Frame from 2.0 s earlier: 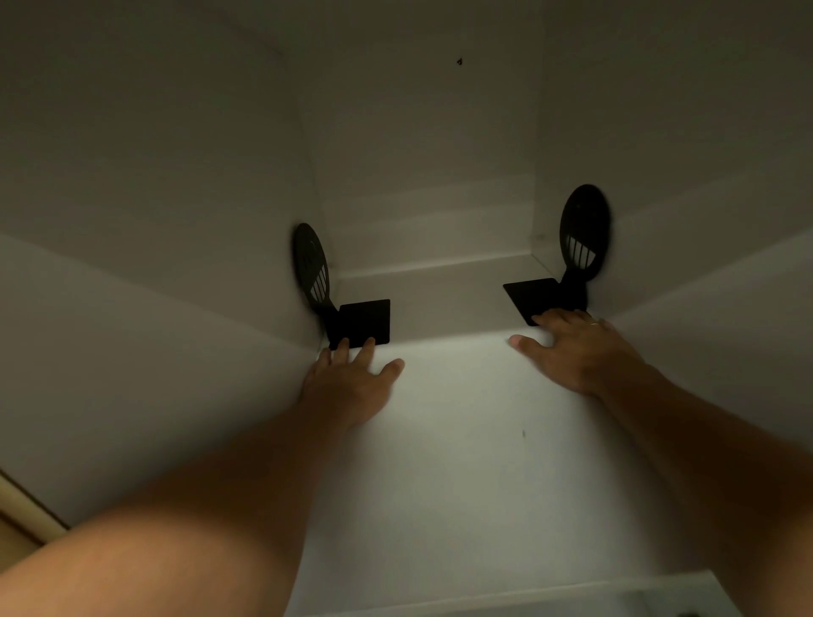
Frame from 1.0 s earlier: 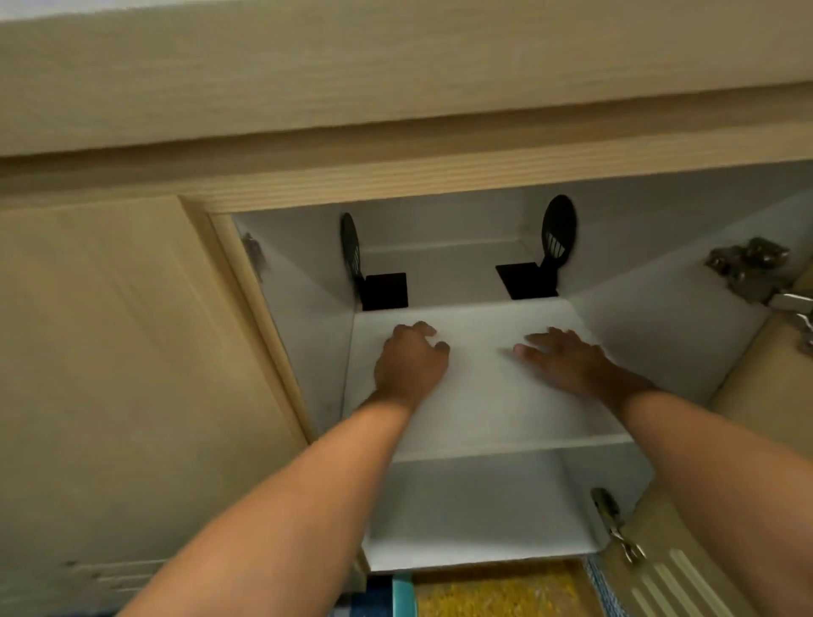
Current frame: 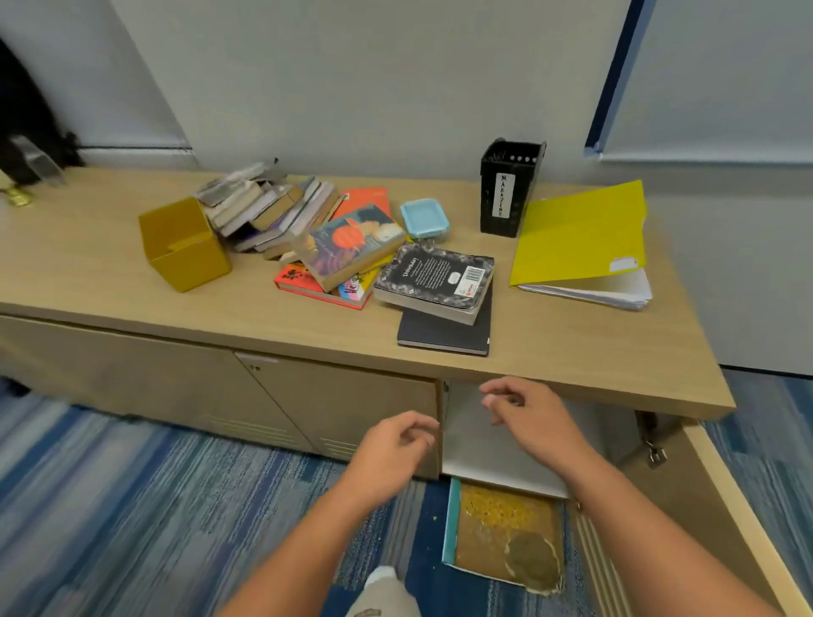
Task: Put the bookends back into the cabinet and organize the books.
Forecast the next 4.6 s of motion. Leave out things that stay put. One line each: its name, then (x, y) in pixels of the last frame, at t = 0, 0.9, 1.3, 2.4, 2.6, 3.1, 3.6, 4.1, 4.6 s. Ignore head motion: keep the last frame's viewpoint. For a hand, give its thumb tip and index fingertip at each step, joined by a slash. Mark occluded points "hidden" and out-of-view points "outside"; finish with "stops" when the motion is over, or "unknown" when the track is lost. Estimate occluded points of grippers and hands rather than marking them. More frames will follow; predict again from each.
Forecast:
thick black paperback with wreath cover: (434, 280) (421, 267) (400, 212) (455, 291) (456, 292) (459, 278) (432, 232) (386, 249) (377, 245)
black hardcover Data-Driven DEI book: (446, 326) (446, 326) (446, 326) (431, 266) (428, 277) (415, 277) (387, 300) stops
left hand: (430, 435)/(442, 423) (380, 296)/(388, 285) (395, 282)/(394, 271) (434, 279)/(419, 254) (428, 294)/(423, 277) (445, 310)/(451, 265) (402, 268)/(413, 251) (353, 251)/(325, 222) (345, 243)/(337, 237)
right hand: (487, 398)/(476, 392) (389, 308)/(413, 257) (417, 236)/(432, 208) (504, 292)/(490, 305) (505, 295)/(491, 311) (528, 287)/(515, 301) (521, 253)/(508, 267) (467, 277)/(477, 293) (479, 292)/(499, 286)

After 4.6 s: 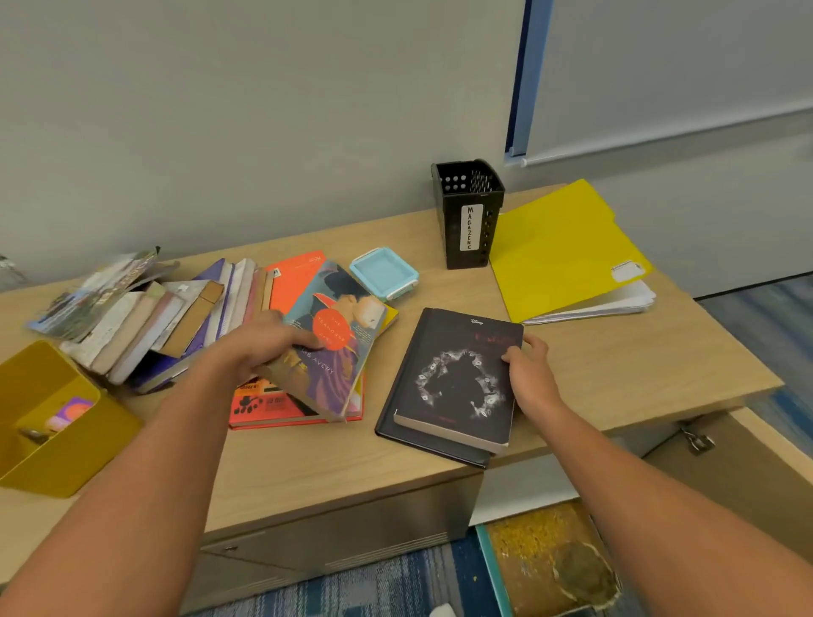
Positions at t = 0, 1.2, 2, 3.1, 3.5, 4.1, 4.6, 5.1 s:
thick black paperback with wreath cover: (460, 379) (460, 379) (460, 379) (507, 458) (732, 581) (577, 481) (538, 435) (469, 356)
black hardcover Data-Driven DEI book: (406, 401) (406, 401) (406, 401) (476, 428) (634, 550) (548, 465) (534, 434) (451, 353)
colorful Ellis Avery paperback with orange circle: (327, 337) (472, 327) (466, 372) (558, 449) (729, 593) (580, 451) (547, 397) (479, 344)
left hand: (327, 348)/(306, 340) (469, 376)/(472, 316) (454, 342)/(408, 353) (537, 442)/(499, 419) (713, 587)/(642, 539) (575, 447)/(559, 439) (540, 402)/(523, 392) (486, 345)/(449, 347)
right hand: (507, 353)/(519, 336) (511, 293)/(509, 296) (484, 354)/(497, 367) (570, 435)/(577, 429) (770, 605)/(706, 548) (581, 431)/(567, 428) (586, 383)/(564, 373) (548, 398)/(545, 381)

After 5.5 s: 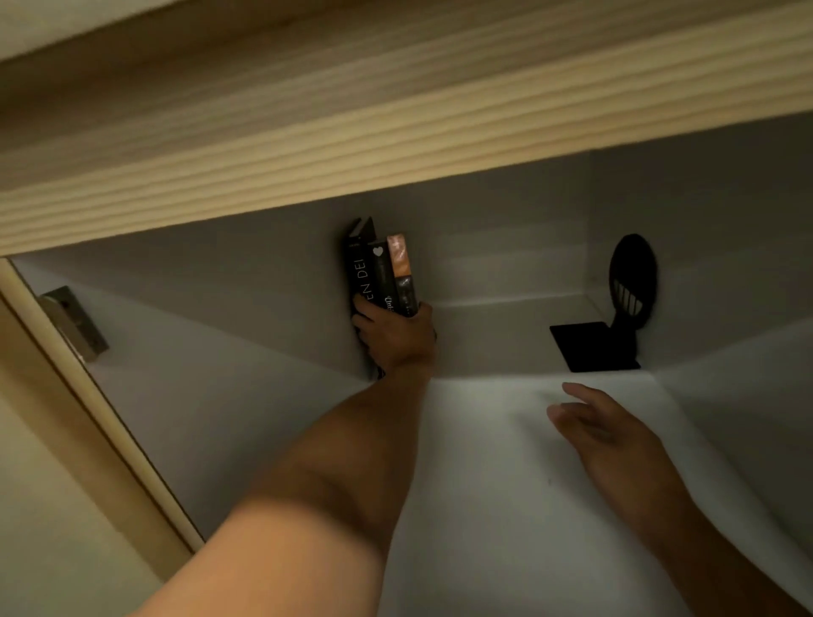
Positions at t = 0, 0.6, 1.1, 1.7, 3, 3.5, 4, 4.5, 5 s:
thick black paperback with wreath cover: (385, 290) (387, 303) (389, 302) (392, 303) (393, 301) (393, 313) hidden hidden hidden
black hardcover Data-Driven DEI book: (365, 282) (365, 296) (366, 297) (367, 297) (368, 299) (366, 302) hidden hidden hidden
colorful Ellis Avery paperback with orange circle: (404, 280) (406, 290) (406, 289) (409, 290) (415, 292) (415, 300) hidden hidden hidden
left hand: (423, 305)/(357, 297) (422, 316)/(372, 333) (429, 314)/(370, 331) (435, 321)/(377, 333) (441, 325)/(368, 333) (470, 372)/(429, 366) outside unknown
right hand: (551, 409)/(556, 389) (557, 420)/(556, 394) (559, 424)/(556, 394) (560, 421)/(559, 394) (562, 425)/(558, 397) (550, 422)/(548, 396) (562, 558)/(540, 498) unknown

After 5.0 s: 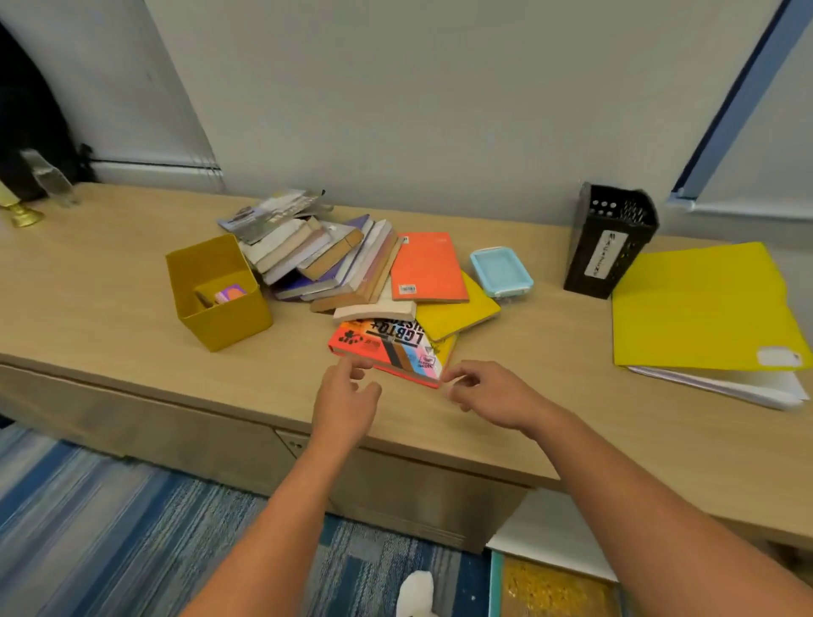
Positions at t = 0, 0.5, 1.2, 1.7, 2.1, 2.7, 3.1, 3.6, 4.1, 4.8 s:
white Resilient paperback: (274, 242) (274, 242) (274, 242) (291, 215) (364, 237) (400, 281) (363, 290) (357, 300) (353, 298) (373, 283)
red and yellow Manwal book: (296, 253) (296, 253) (296, 253) (317, 202) (399, 280) (420, 336) (391, 265) (392, 249) (460, 196) (357, 202)
plastic-covered white paperback with tan pages: (328, 248) (328, 248) (328, 248) (335, 237) (388, 310) (349, 269) (396, 345) (396, 310) (396, 276) (366, 214)
left hand: (374, 384)/(373, 366) (373, 333)/(369, 307) (285, 266)/(278, 225) (299, 222)/(295, 199) (367, 305)/(379, 262) (382, 285)/(359, 287) (350, 293)/(373, 291) (346, 305)/(364, 295) (341, 299)/(357, 293) (364, 298)/(343, 258)
right hand: (447, 390)/(439, 384) (378, 292)/(376, 274) (331, 231)/(353, 235) (348, 226)/(352, 222) (417, 246)/(394, 272) (400, 301)/(402, 298) (382, 244)/(370, 232) (411, 234)/(396, 234) (494, 183)/(487, 170) (371, 283)/(397, 234)

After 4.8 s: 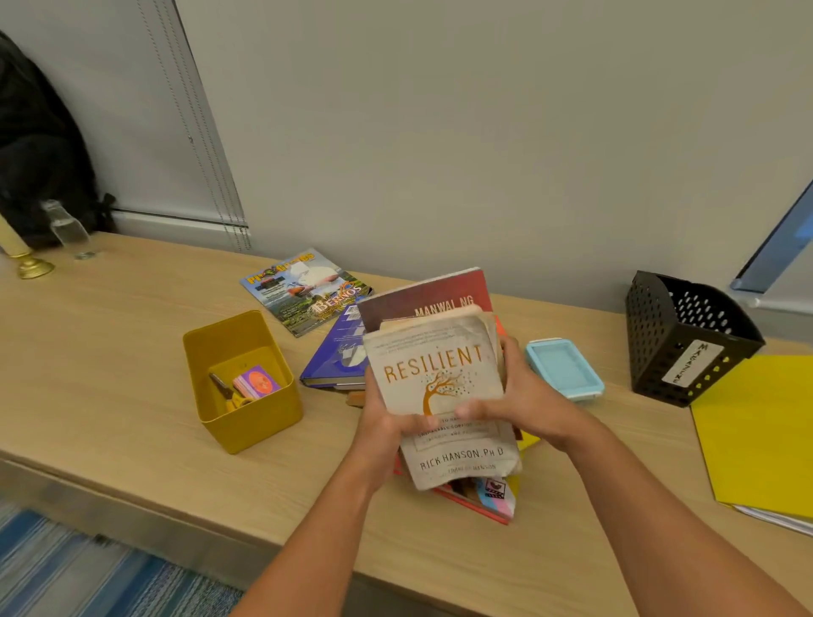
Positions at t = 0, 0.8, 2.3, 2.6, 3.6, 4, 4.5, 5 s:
white Resilient paperback: (441, 399) (460, 416) outside outside outside outside (726, 612) (718, 509)
red and yellow Manwal book: (429, 305) (455, 313) outside outside outside outside outside (773, 507)
plastic-covered white paperback with tan pages: (438, 318) (451, 330) hidden hidden hidden hidden hidden (749, 515)
left hand: (440, 428)/(406, 366) (449, 444)/(415, 377) outside outside outside outside (683, 593)/(689, 601) (634, 615)/(628, 580)
right hand: (454, 414)/(476, 347) (467, 454)/(471, 383) outside outside outside outside outside/(736, 605) (708, 520)/(767, 519)

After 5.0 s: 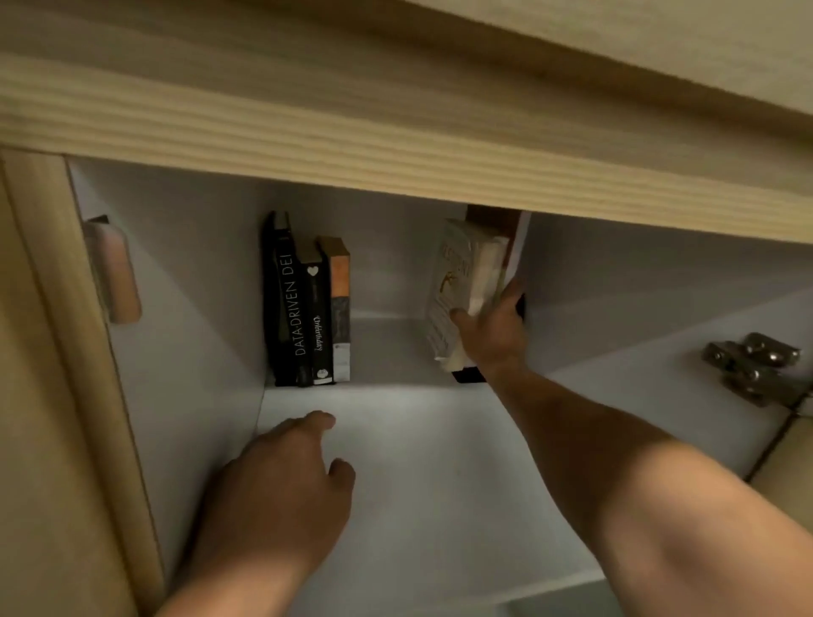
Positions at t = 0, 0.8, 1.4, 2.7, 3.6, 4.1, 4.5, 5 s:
white Resilient paperback: (460, 293) (466, 315) (465, 307) hidden hidden hidden hidden hidden
red and yellow Manwal book: (504, 254) (522, 285) (519, 290) hidden hidden hidden hidden hidden
plastic-covered white paperback with tan pages: (488, 280) (500, 301) (496, 303) hidden hidden hidden hidden hidden
left hand: (347, 439)/(337, 387) (331, 446)/(333, 410) (366, 466)/(363, 433) unknown
right hand: (453, 309)/(506, 282) (456, 336)/(514, 333) (431, 335)/(490, 338) unknown

